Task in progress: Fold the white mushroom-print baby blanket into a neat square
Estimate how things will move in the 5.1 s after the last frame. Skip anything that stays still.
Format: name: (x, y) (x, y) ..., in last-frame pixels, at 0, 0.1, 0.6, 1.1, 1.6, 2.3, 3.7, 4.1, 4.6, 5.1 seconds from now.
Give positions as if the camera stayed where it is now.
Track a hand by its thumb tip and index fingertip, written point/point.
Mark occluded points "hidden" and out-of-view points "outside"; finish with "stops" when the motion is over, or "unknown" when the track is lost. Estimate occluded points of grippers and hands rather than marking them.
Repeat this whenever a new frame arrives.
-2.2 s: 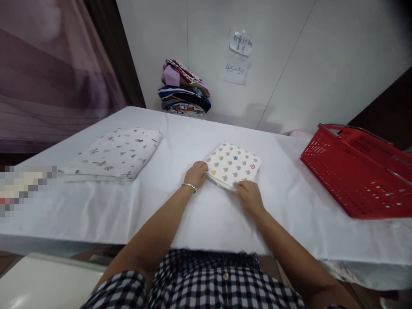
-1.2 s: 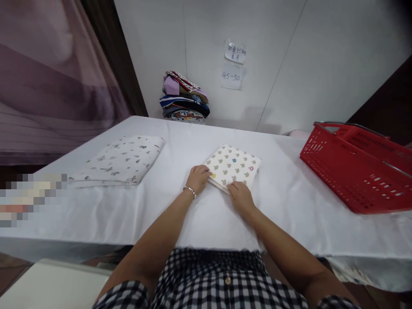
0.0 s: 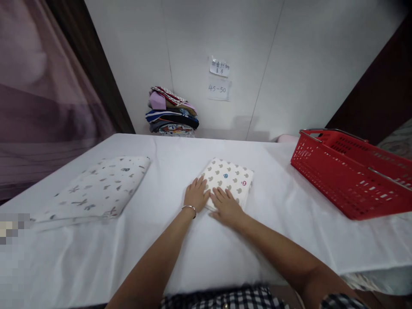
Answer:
white mushroom-print baby blanket: (227, 184) (226, 186) (227, 187) (226, 186) (227, 194) (228, 195) (216, 180) stops
left hand: (208, 191)/(207, 181) (207, 189)/(208, 181) (212, 181)/(208, 174) (211, 181)/(208, 174) (214, 194)/(208, 184) (222, 191)/(214, 181) (201, 180)/(191, 174) (204, 191)/(197, 181) (206, 187)/(199, 185) (209, 193)/(198, 185)
right hand: (211, 210)/(210, 192) (209, 215)/(209, 194) (218, 194)/(217, 184) (229, 180)/(233, 173) (218, 196)/(222, 185) (232, 188)/(236, 177) (235, 183)/(234, 175) (224, 204)/(223, 190) (225, 207)/(219, 192) (237, 194)/(233, 180)

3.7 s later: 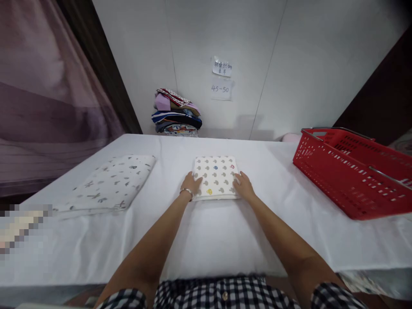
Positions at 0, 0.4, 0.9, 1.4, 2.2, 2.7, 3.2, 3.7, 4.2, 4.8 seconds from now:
white mushroom-print baby blanket: (216, 177) (217, 177) (217, 176) (218, 177) (208, 174) (226, 178) stops
left hand: (202, 177)/(193, 171) (205, 187)/(198, 178) (206, 183)/(200, 181) (208, 188)/(199, 181) (200, 147)/(193, 145) (227, 149)/(225, 141) (220, 194)/(222, 188) (223, 191)/(223, 186) (225, 189)/(225, 188) (227, 192)/(225, 191)
right hand: (234, 180)/(234, 172) (223, 199)/(223, 186) (224, 202)/(218, 188) (234, 190)/(231, 177) (243, 183)/(238, 178) (243, 189)/(238, 188) (257, 186)/(257, 183) (252, 185)/(251, 177) (251, 187)/(248, 182) (254, 188)/(250, 186)

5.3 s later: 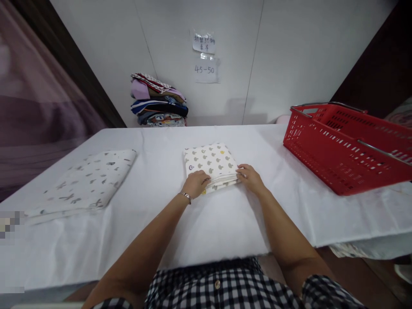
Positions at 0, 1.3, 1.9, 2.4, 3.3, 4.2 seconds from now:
left hand: (209, 180)/(211, 181) (215, 177)/(215, 178) (216, 180)/(215, 182) (215, 176)/(214, 179) (217, 180)/(223, 180) (223, 174)/(225, 177)
right hand: (239, 175)/(235, 173) (232, 173)/(229, 174) (234, 175)/(231, 176) (231, 178)/(228, 175) (234, 173)/(230, 173) (233, 177)/(227, 171)

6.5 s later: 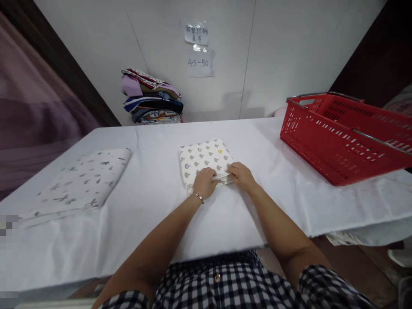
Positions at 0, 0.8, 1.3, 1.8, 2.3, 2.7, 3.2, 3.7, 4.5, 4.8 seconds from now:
left hand: (219, 180)/(216, 178) (217, 182)/(217, 181) (191, 187)/(191, 184) (189, 188)/(190, 187) (197, 183)/(198, 183) (196, 183)/(196, 185) (200, 183)/(200, 182) (199, 184)/(201, 185) (202, 186)/(203, 182) (202, 185)/(204, 182)
right hand: (233, 174)/(226, 174) (232, 179)/(226, 179) (230, 180)/(224, 177) (225, 180)/(224, 177) (221, 179)/(218, 177) (221, 180)/(220, 179) (221, 179)/(218, 177) stops

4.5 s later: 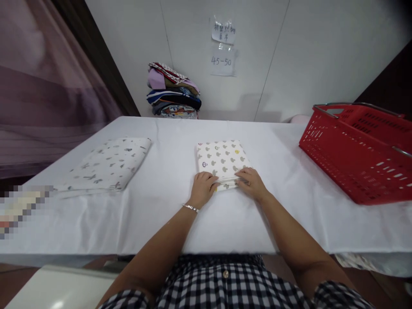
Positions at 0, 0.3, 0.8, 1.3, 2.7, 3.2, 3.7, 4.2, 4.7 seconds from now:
white mushroom-print baby blanket: (223, 163) (221, 164) (220, 164) (219, 163) (220, 174) stops
left hand: (218, 183)/(218, 180) (218, 183)/(219, 180) (215, 185)/(218, 182) (216, 186)/(218, 182) (203, 199)/(209, 189) (214, 196)/(214, 186) (216, 190)/(217, 187) (215, 188)/(215, 191) (217, 191)/(218, 188)
right hand: (237, 181)/(234, 175) (237, 181)/(234, 175) (237, 181)/(235, 174) (240, 186)/(234, 174) (242, 200)/(236, 189) (239, 200)/(236, 190) (235, 192)/(233, 190) stops

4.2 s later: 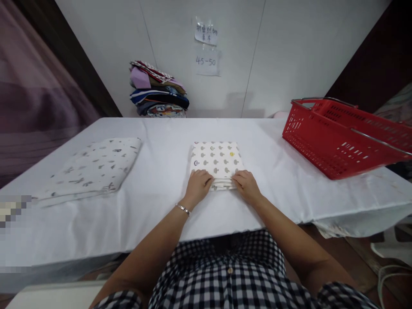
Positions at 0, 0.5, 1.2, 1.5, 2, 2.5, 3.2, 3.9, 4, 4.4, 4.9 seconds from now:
left hand: (213, 178)/(213, 181) (215, 181)/(215, 178) (214, 179)/(215, 179) (218, 181)/(220, 183) (216, 180)/(222, 180) (220, 179)/(221, 182) (222, 181)/(222, 182) (219, 180)/(220, 179) (219, 180)/(221, 179) (220, 179)/(221, 180) (220, 181)/(220, 182)

